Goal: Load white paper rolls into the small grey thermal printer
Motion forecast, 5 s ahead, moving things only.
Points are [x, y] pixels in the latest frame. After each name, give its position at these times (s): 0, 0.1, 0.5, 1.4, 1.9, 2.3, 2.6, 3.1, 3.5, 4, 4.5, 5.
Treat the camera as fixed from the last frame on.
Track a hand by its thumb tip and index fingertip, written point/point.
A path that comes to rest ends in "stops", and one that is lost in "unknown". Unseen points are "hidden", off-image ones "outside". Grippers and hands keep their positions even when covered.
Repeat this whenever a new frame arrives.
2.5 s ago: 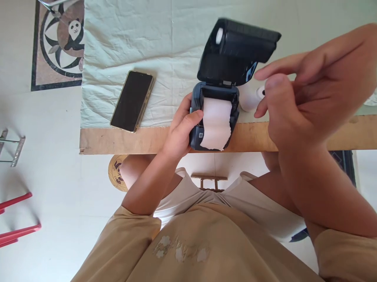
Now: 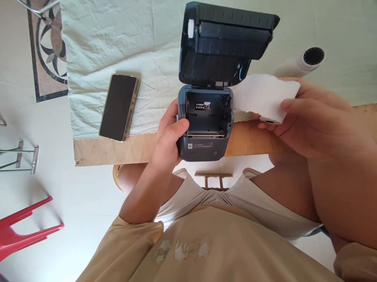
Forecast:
thick white paper roll with narrow core: [272, 100] [270, 101] [274, 111] [235, 102] [206, 117] [204, 128] [210, 128] [209, 145] stops
left hand: [178, 112]/[197, 104] [176, 112]/[196, 104] [180, 107]/[197, 105] [180, 114]/[194, 103] [173, 117]/[195, 98] [196, 139]/[184, 88] [199, 162]/[182, 87] [195, 130]/[183, 84] [199, 126]/[192, 89] [170, 101]/[189, 86] [174, 94]/[180, 83] [183, 112]/[188, 86]
right hand: [265, 108]/[259, 93] [263, 113]/[260, 89] [265, 108]/[252, 92] [238, 125]/[214, 69] [222, 116]/[216, 122] [221, 148]/[218, 137] [262, 90]/[274, 2] [211, 138]/[204, 96] [210, 135]/[207, 93] [221, 127]/[211, 89] [214, 135]/[211, 81] [217, 110]/[231, 76]

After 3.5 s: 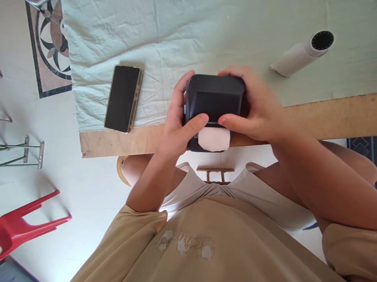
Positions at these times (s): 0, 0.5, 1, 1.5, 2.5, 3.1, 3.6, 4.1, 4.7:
small grey thermal printer: [214, 110] [215, 109] [213, 106] [211, 105] [209, 101] [209, 103] stops
thin white paper roll with wide black core: [303, 54] [303, 54] [303, 54] hidden hidden hidden [300, 53] outside [213, 104]
thick white paper roll with narrow core: [214, 139] [214, 139] [214, 139] [214, 139] hidden [257, 75] stops
left hand: [205, 111]/[197, 75] [176, 87]/[194, 72] [180, 80]/[186, 69] [189, 98]/[193, 73] [184, 103]/[189, 73] [181, 102]/[188, 73] [182, 99]/[190, 72] [184, 100]/[189, 73] [185, 108]/[198, 77]
right hand: [214, 125]/[212, 81] [227, 113]/[217, 76] [218, 124]/[216, 68] [223, 96]/[239, 59] unknown

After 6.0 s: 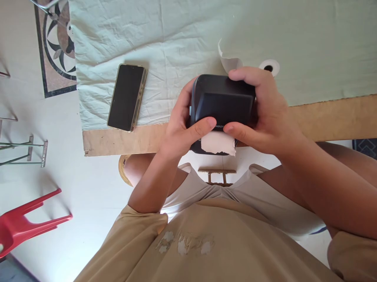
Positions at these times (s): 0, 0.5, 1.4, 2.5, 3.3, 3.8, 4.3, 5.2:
small grey thermal printer: [221, 111] [219, 109] [216, 108] [218, 100] stops
thin white paper roll with wide black core: [218, 143] [218, 143] [218, 143] [218, 143] outside [355, 24] stops
thick white paper roll with narrow core: [266, 71] [266, 71] [266, 71] [266, 71] [266, 71] [266, 71] [263, 73] [281, 58]
left hand: [207, 113]/[208, 86] [209, 106]/[208, 84] [178, 81]/[200, 73] [182, 79]/[213, 75] [184, 84]/[204, 78] [181, 89]/[202, 79] [182, 91]/[207, 78] [179, 86]/[205, 82]
right hand: [219, 129]/[216, 80] [216, 122]/[214, 80] unknown

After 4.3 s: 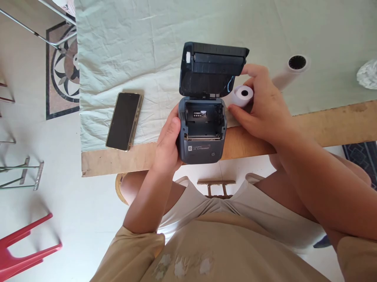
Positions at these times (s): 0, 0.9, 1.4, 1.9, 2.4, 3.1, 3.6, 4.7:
thick white paper roll with narrow core: [240, 96] [249, 87] [250, 81] [214, 113] [201, 127] [203, 132] [207, 154] [207, 154]
left hand: [171, 117]/[191, 105] [168, 114]/[191, 107] [165, 115]/[192, 107] [183, 124]/[188, 105] [174, 129]/[190, 104] [198, 140]/[190, 108] [199, 142]/[191, 108] [174, 110]/[184, 125]
right hand: [230, 109]/[232, 75] [256, 71]/[251, 75] [242, 76]/[246, 68] [203, 129]/[213, 115] [204, 129]/[204, 142] [248, 87]/[238, 37] [205, 140]/[199, 99] [208, 150]/[197, 94]

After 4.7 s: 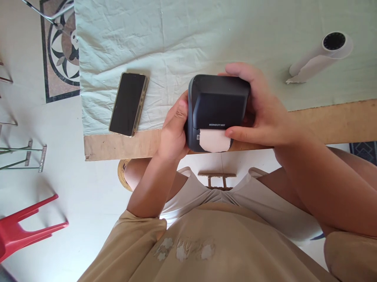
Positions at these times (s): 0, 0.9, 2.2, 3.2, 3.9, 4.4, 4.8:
thin white paper roll with wide black core: [321, 57] [321, 57] [321, 57] hidden [223, 100] [221, 105] [216, 114]
thick white paper roll with narrow core: [214, 140] [220, 114] [267, 75] stops
left hand: [185, 92]/[195, 109] [185, 99]/[212, 102] [192, 97]/[207, 100] [192, 105]/[208, 100] [201, 111]/[213, 96] [192, 105]/[208, 94] [204, 120]/[203, 94]
right hand: [221, 138]/[213, 74] [220, 117]/[224, 110] [294, 74]/[317, 26] unknown

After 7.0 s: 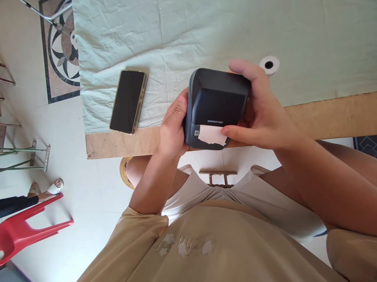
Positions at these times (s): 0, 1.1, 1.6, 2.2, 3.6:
thin white paper roll with wide black core: [212, 136] [217, 107] [267, 76] [325, 41] hidden
left hand: [175, 86]/[196, 104] [184, 85]/[205, 96] [194, 85]/[207, 100] [186, 87]/[205, 96] [195, 91]/[207, 96]
right hand: [217, 134]/[216, 68] [225, 103]/[222, 77] unknown

